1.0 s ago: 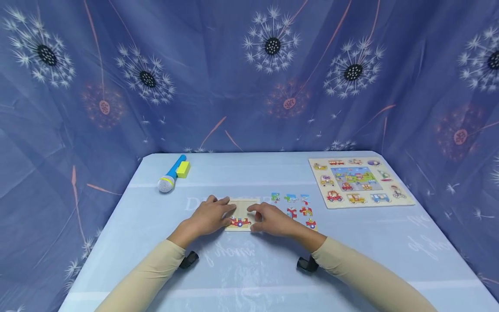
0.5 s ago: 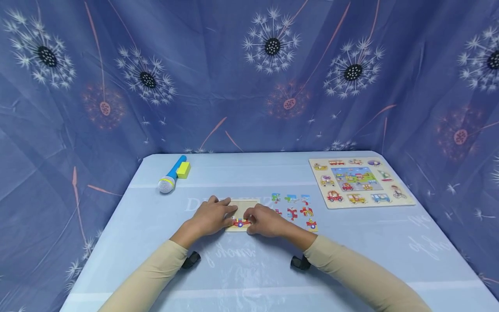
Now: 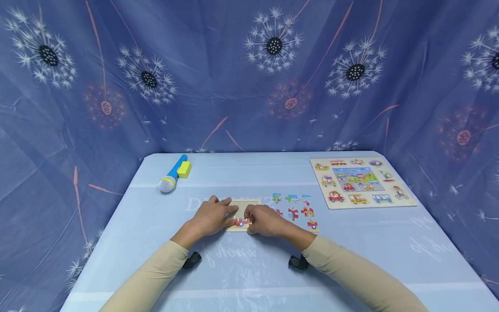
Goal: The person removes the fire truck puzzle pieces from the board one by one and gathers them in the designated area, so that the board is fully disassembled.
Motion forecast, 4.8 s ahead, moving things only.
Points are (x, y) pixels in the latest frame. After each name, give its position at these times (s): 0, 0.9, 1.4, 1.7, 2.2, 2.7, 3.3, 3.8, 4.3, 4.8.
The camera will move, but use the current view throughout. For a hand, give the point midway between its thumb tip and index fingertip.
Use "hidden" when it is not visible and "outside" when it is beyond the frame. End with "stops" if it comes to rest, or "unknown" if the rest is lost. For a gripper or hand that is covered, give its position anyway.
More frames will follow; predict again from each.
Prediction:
red fire truck puzzle piece with blue wheel: (243, 223) (245, 221) (283, 226) (296, 227) stops
right hand: (247, 228) (249, 226) (286, 231) (299, 230) (301, 232) (299, 229) (250, 222) (237, 228) stops

